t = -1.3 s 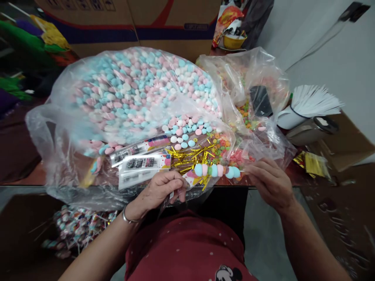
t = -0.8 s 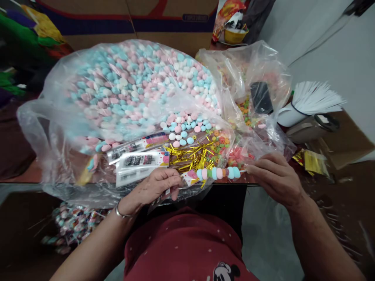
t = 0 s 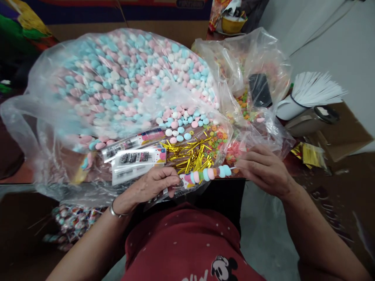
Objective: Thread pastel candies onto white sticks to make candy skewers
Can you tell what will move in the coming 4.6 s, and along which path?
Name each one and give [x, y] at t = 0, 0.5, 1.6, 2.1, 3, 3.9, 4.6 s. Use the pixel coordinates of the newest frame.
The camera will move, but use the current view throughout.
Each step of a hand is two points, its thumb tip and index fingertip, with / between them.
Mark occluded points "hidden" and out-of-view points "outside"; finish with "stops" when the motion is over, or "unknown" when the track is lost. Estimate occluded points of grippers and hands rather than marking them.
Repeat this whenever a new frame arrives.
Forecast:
pastel candy skewer: [211, 174] [207, 176] [200, 183] [199, 189] [194, 191] [188, 195] [185, 199]
clear printed candy wrapper: [179, 185] [180, 187] [180, 195] [178, 208] [178, 204] [176, 205] [175, 209]
left hand: [181, 179]/[173, 192] [183, 183]/[176, 192] [190, 202]/[188, 201] [198, 214]/[192, 206] [197, 205]/[191, 197] [194, 213]/[189, 196] [196, 218]/[191, 203]
right hand: [240, 167]/[234, 168] [231, 168]/[228, 170] [223, 170]/[220, 173] [216, 171]/[222, 176] [212, 178]/[215, 182] [203, 180]/[208, 184] [198, 185]/[203, 189]

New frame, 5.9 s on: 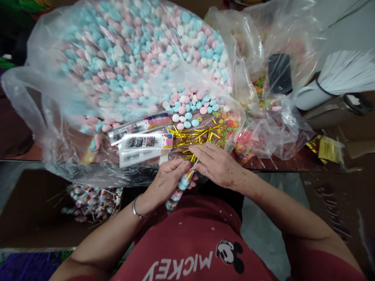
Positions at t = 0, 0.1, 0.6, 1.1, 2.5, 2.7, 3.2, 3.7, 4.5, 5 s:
pastel candy skewer: [180, 190] [180, 188] [184, 182] [177, 193] [185, 167] [179, 177] [179, 175] [185, 178] [180, 193] [190, 170]
clear printed candy wrapper: [178, 193] [178, 191] [183, 183] [175, 195] [182, 168] [178, 180] [178, 178] [184, 181] [177, 194] [190, 171]
gold twist tie: hidden hidden hidden hidden hidden [222, 127] [232, 117] [197, 156] hidden hidden
left hand: [194, 162]/[193, 173] [194, 161]/[191, 172] [187, 155]/[187, 162] [193, 175]/[195, 179] [188, 167]/[188, 173] [188, 160]/[186, 169] [189, 157]/[183, 162] [197, 156]/[190, 158] [205, 193]/[198, 192] [197, 172]/[198, 172]
right hand: [194, 166]/[186, 151] [193, 171]/[182, 155] [188, 163]/[193, 168] [192, 175]/[188, 173] [221, 140]/[214, 138] [225, 130]/[222, 130] [233, 121]/[227, 125] [200, 153]/[195, 159] [197, 182]/[198, 186] [198, 169]/[198, 172]

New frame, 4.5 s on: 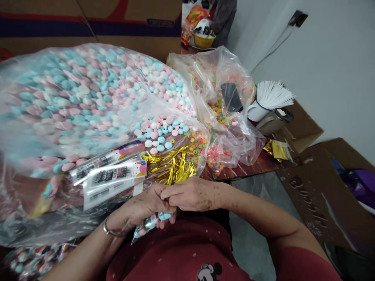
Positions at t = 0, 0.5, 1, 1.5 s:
pastel candy skewer: [155, 221] [163, 193] [141, 162] [121, 166]
clear printed candy wrapper: [151, 223] [163, 194] [141, 162] [121, 166]
gold twist tie: hidden hidden [141, 188] [128, 181]
left hand: [180, 214]/[174, 215] [172, 193]/[173, 193] [95, 168]/[142, 167] [132, 173]/[130, 170]
right hand: [172, 205]/[174, 208] [170, 191]/[172, 194] [154, 179]/[151, 188] [141, 193]/[131, 199]

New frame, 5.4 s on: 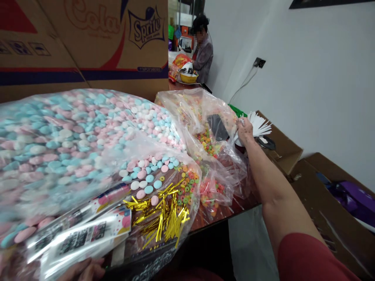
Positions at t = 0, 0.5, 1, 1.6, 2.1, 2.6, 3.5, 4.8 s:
bunch of white sticks: [252, 125] [250, 125] [250, 121] [255, 115] [271, 104] [201, 175] [157, 225] [95, 221]
right hand: [237, 120]/[237, 122] [245, 112]/[244, 115] [259, 106]/[254, 108] [266, 103]/[264, 102] [287, 81]/[283, 88] [174, 218]/[179, 209] [199, 171]/[197, 171] [158, 189]/[152, 188]

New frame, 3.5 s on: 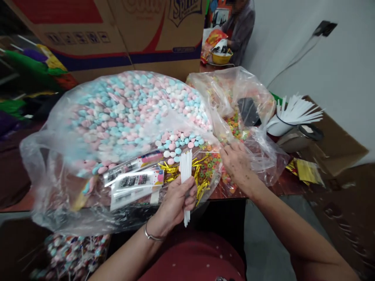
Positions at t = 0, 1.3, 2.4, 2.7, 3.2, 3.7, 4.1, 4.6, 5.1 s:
bunch of white sticks: [186, 183] [146, 166] [148, 169] [148, 169] [148, 170] [148, 170] [151, 170] stops
blue pastel candies: hidden hidden hidden hidden hidden hidden [181, 145] [177, 148] [174, 151]
left hand: [198, 177]/[190, 186] [159, 167]/[162, 177] [157, 168]/[163, 171] [158, 169]/[161, 171] [162, 172]/[161, 173] [159, 170]/[160, 175] [162, 172]/[164, 176] stops
right hand: [225, 151]/[222, 152] [188, 158]/[182, 157] [179, 149]/[176, 149] [182, 151]/[179, 151] [182, 148]/[182, 146] [180, 152]/[179, 154] [181, 148]/[180, 145] [178, 150]/[180, 144] [174, 152]/[174, 149]

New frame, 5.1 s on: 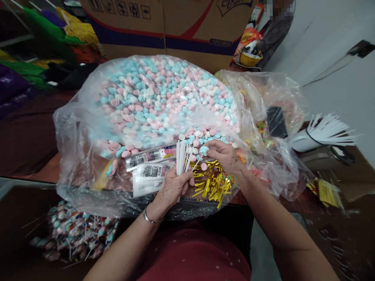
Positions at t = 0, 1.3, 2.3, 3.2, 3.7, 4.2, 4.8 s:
blue pastel candies: [204, 150] [195, 164] [194, 164] [201, 168] [199, 168] [191, 165] [188, 162]
small gummy ring: hidden hidden [232, 164] [211, 155] [206, 160] [195, 160] [192, 157]
pink pastel candy: [204, 166] [204, 166] [204, 166] hidden hidden hidden [205, 154]
left hand: [194, 171]/[191, 172] [194, 171]/[190, 177] [193, 172]/[190, 176] [199, 175]/[194, 180] [197, 175]/[193, 179] [192, 171]/[189, 180] [190, 170]/[188, 180]
right hand: [205, 152]/[203, 149] [229, 162]/[231, 167] [230, 169]/[234, 175] [209, 157]/[210, 152] [210, 159]/[205, 157] [205, 160]/[197, 155] [205, 154]/[206, 156]

